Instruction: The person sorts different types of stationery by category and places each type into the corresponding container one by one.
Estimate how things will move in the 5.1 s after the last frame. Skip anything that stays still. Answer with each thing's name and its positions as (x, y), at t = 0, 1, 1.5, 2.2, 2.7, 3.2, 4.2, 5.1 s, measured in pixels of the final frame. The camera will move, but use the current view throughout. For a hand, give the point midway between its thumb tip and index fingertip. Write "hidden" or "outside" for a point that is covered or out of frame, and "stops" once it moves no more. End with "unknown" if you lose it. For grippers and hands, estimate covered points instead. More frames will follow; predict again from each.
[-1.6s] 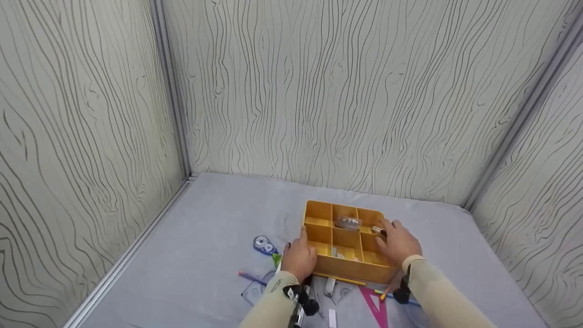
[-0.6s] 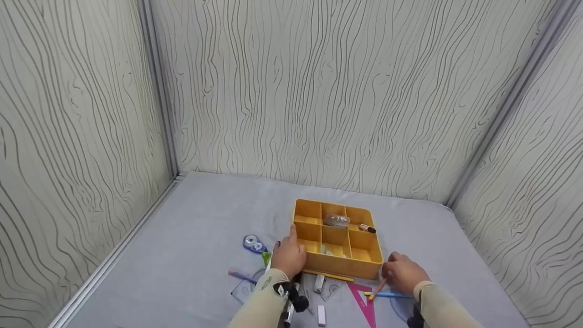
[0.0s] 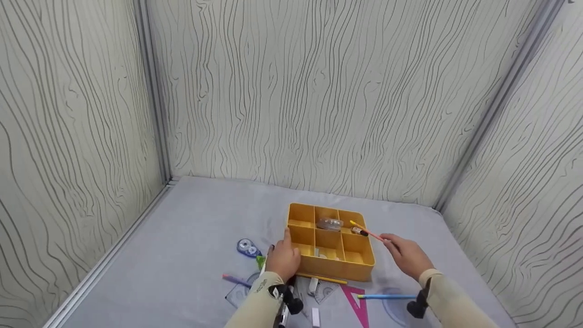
orange pencil: (369, 233) (320, 218) (303, 222) hidden hidden hidden hidden hidden
light blue pencil: (387, 297) (387, 297) (387, 297) (387, 297) (387, 297) (387, 297) (384, 298) (320, 217)
right hand: (387, 247) (333, 228) (316, 232) (312, 235) (317, 238) (337, 236) (402, 305) (328, 228)

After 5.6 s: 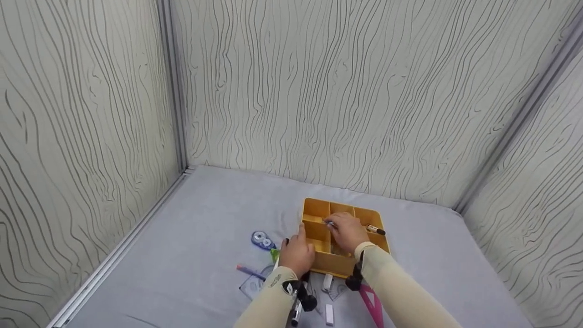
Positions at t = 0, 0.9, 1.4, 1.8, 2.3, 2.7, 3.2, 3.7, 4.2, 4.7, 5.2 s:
clear protractor: (407, 307) (407, 307) (407, 307) (407, 307) (405, 299) (409, 293) (378, 244) (368, 246) hidden hidden hidden
right hand: (332, 232) (330, 231) (342, 224) (404, 274) (410, 315) (426, 297) (393, 252) (378, 263) (365, 259) (369, 255) (379, 300)

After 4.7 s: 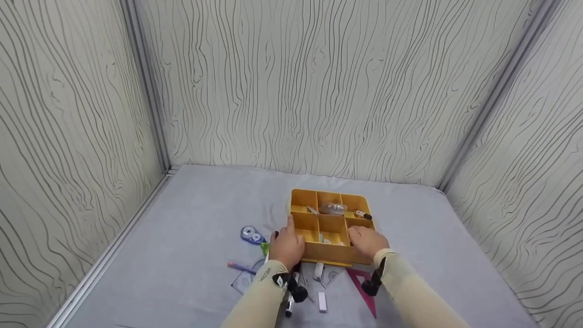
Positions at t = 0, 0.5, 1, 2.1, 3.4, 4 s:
pink set square: (363, 289) (363, 289) (365, 291) (370, 235) (356, 236) hidden
right hand: (359, 240) (370, 282) (372, 286) (379, 241) (360, 232) (358, 243)

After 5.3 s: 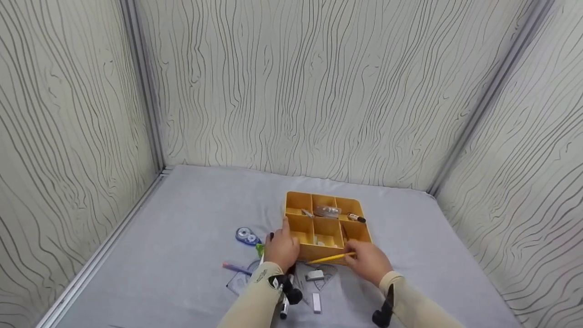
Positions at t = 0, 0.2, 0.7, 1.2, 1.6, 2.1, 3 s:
yellow pencil: (331, 258) (331, 240) (317, 212) (306, 212) stops
left hand: (296, 234) (297, 234) (297, 233) (297, 234) (296, 234) (295, 234) (269, 244)
right hand: (350, 264) (349, 243) (328, 221) (315, 224) (318, 218) unknown

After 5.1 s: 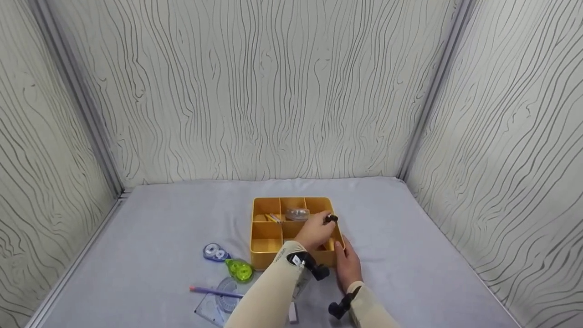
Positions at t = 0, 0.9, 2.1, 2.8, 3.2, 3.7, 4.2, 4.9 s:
white marker with black cap: (328, 220) (315, 213) stops
white marker with black cap: hidden hidden hidden (314, 193) (324, 212) (324, 214) stops
left hand: (339, 225) (318, 215) (277, 283) (326, 199) (332, 215) (336, 225) (336, 226) (264, 209)

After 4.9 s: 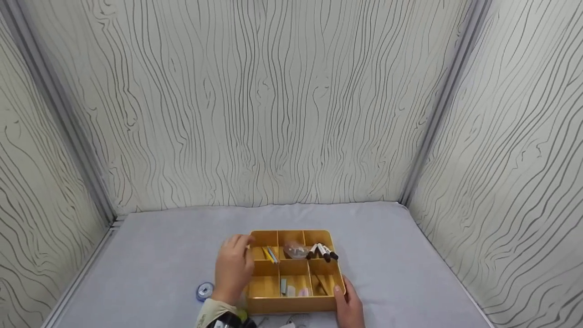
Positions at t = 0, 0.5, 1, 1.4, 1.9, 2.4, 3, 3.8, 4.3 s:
blue correction tape: (204, 292) (216, 290) (228, 273) (239, 260) (266, 270) (272, 274) (275, 278) (275, 283) (275, 283)
left hand: (258, 252) (225, 292) unknown

